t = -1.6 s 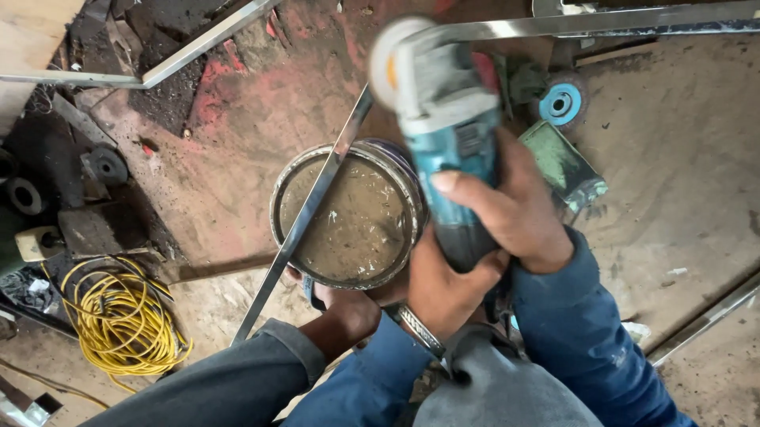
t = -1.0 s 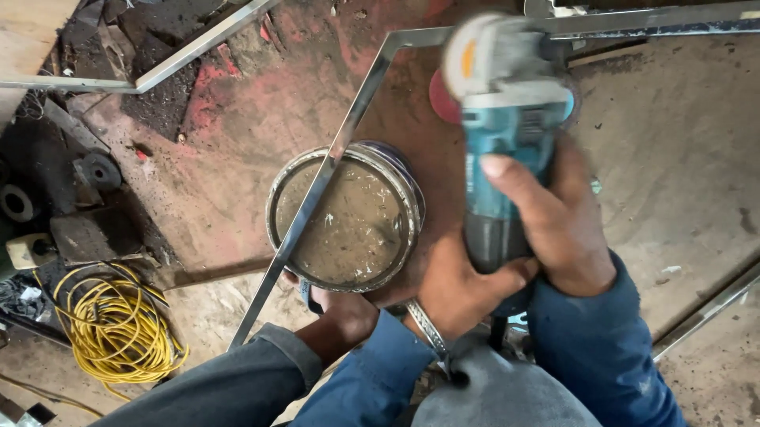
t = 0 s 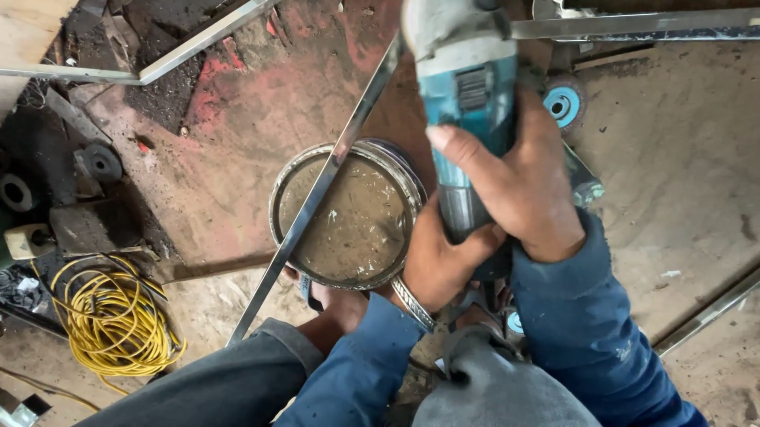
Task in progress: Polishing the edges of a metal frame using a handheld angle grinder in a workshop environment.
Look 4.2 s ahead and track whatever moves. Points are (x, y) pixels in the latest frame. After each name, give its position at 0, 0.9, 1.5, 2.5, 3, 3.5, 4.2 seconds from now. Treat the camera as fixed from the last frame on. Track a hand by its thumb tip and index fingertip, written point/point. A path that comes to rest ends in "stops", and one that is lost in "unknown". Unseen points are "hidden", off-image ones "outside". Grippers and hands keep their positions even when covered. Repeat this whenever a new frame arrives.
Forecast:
teal angle grinder: (468, 101) (513, 117) (465, 132) (680, 271) (613, 282) (615, 267) (630, 271)
left hand: (500, 226)/(485, 192) (532, 247)/(493, 211) (509, 245)/(473, 208) (288, 223)/(290, 187) (225, 257)/(210, 229) (313, 248)/(287, 223) (338, 205)/(302, 147)
right hand: (440, 133)/(466, 97) (492, 138)/(502, 113) (453, 159)/(462, 122) (634, 270)/(669, 248) (579, 277)/(597, 267) (593, 268)/(599, 259) (594, 278)/(610, 264)

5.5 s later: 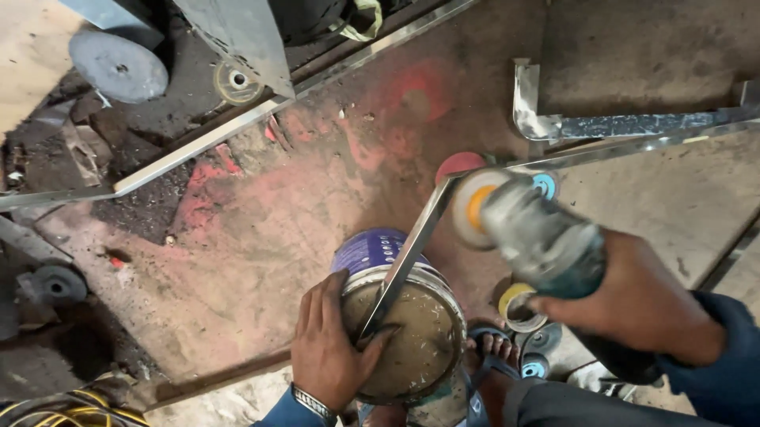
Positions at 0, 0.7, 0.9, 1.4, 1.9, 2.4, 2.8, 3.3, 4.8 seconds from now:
teal angle grinder: (560, 261) (551, 261) (605, 245) (605, 249) (563, 253) (546, 250) (524, 253) (564, 252) (575, 250)
right hand: (531, 306)/(533, 242) (529, 308)/(528, 239) (571, 290)/(581, 245) (569, 292)/(572, 247) (539, 298)/(541, 237) (528, 298)/(527, 224) (512, 301)/(513, 234) (532, 298)/(530, 230) (539, 282)/(545, 230)

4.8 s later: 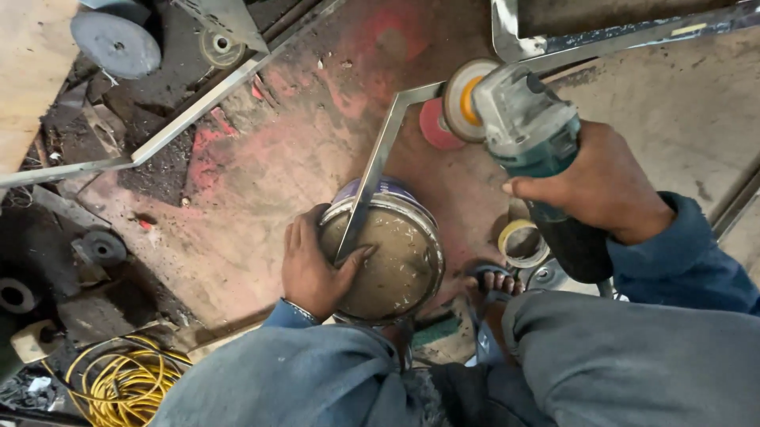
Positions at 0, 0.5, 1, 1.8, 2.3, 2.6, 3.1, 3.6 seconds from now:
teal angle grinder: (540, 154) (542, 154) (520, 150) (476, 196) (476, 194) (489, 163) (487, 162) (522, 153)
right hand: (505, 190)/(512, 139) (507, 194)/(516, 147) (483, 192)/(491, 142) (452, 246)/(460, 185) (453, 244)/(461, 185) (469, 213)/(470, 170) (467, 208)/(467, 137) (496, 202)/(499, 144)

